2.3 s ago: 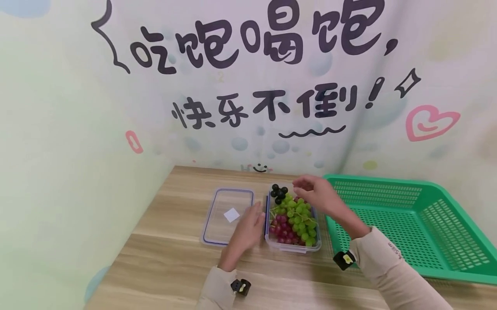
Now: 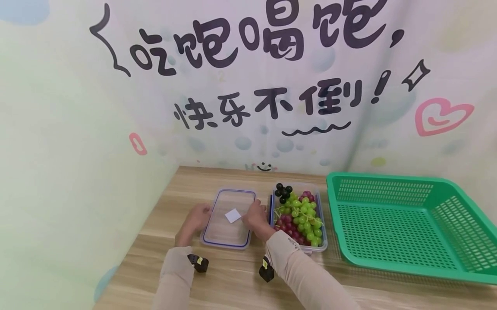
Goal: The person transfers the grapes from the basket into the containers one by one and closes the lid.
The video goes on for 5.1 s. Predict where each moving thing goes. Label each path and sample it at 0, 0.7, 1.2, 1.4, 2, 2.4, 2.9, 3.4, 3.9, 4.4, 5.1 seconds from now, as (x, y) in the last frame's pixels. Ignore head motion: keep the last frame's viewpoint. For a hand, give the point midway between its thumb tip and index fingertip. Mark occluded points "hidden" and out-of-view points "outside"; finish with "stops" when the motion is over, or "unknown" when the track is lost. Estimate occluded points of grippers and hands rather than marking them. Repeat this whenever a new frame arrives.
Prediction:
clear plastic lid with blue rim: (230, 219) (227, 214) (229, 201) (233, 195) (255, 178) (268, 169) (280, 162) (288, 159) (296, 164) (299, 172) (301, 189)
left hand: (209, 210) (205, 205) (206, 194) (209, 187) (228, 172) (240, 166) (250, 162) (258, 161) (265, 167) (268, 175) (278, 190)
right hand: (250, 211) (251, 210) (252, 199) (256, 191) (278, 174) (292, 165) (304, 159) (312, 160) (317, 166) (319, 176) (327, 189)

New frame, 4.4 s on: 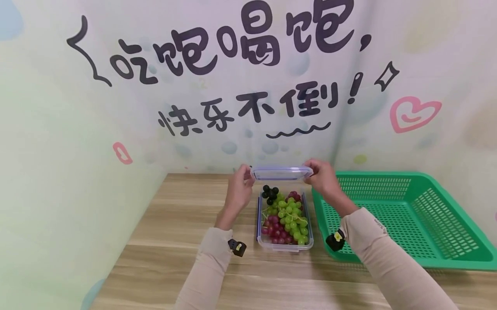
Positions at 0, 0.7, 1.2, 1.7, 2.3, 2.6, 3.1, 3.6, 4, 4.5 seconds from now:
clear plastic lid with blue rim: (281, 173) (284, 190) (285, 202) (284, 205) (282, 207) stops
left hand: (252, 177) (263, 191) (265, 201) (262, 202) (261, 203) (260, 204) (268, 198) stops
right hand: (302, 176) (310, 188) (300, 189) (295, 194) (298, 201) (301, 201) (301, 203) stops

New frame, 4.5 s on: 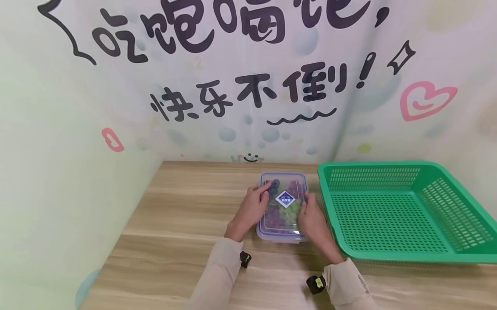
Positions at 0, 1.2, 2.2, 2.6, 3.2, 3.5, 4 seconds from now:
left hand: (269, 186) (261, 192) (261, 189) stops

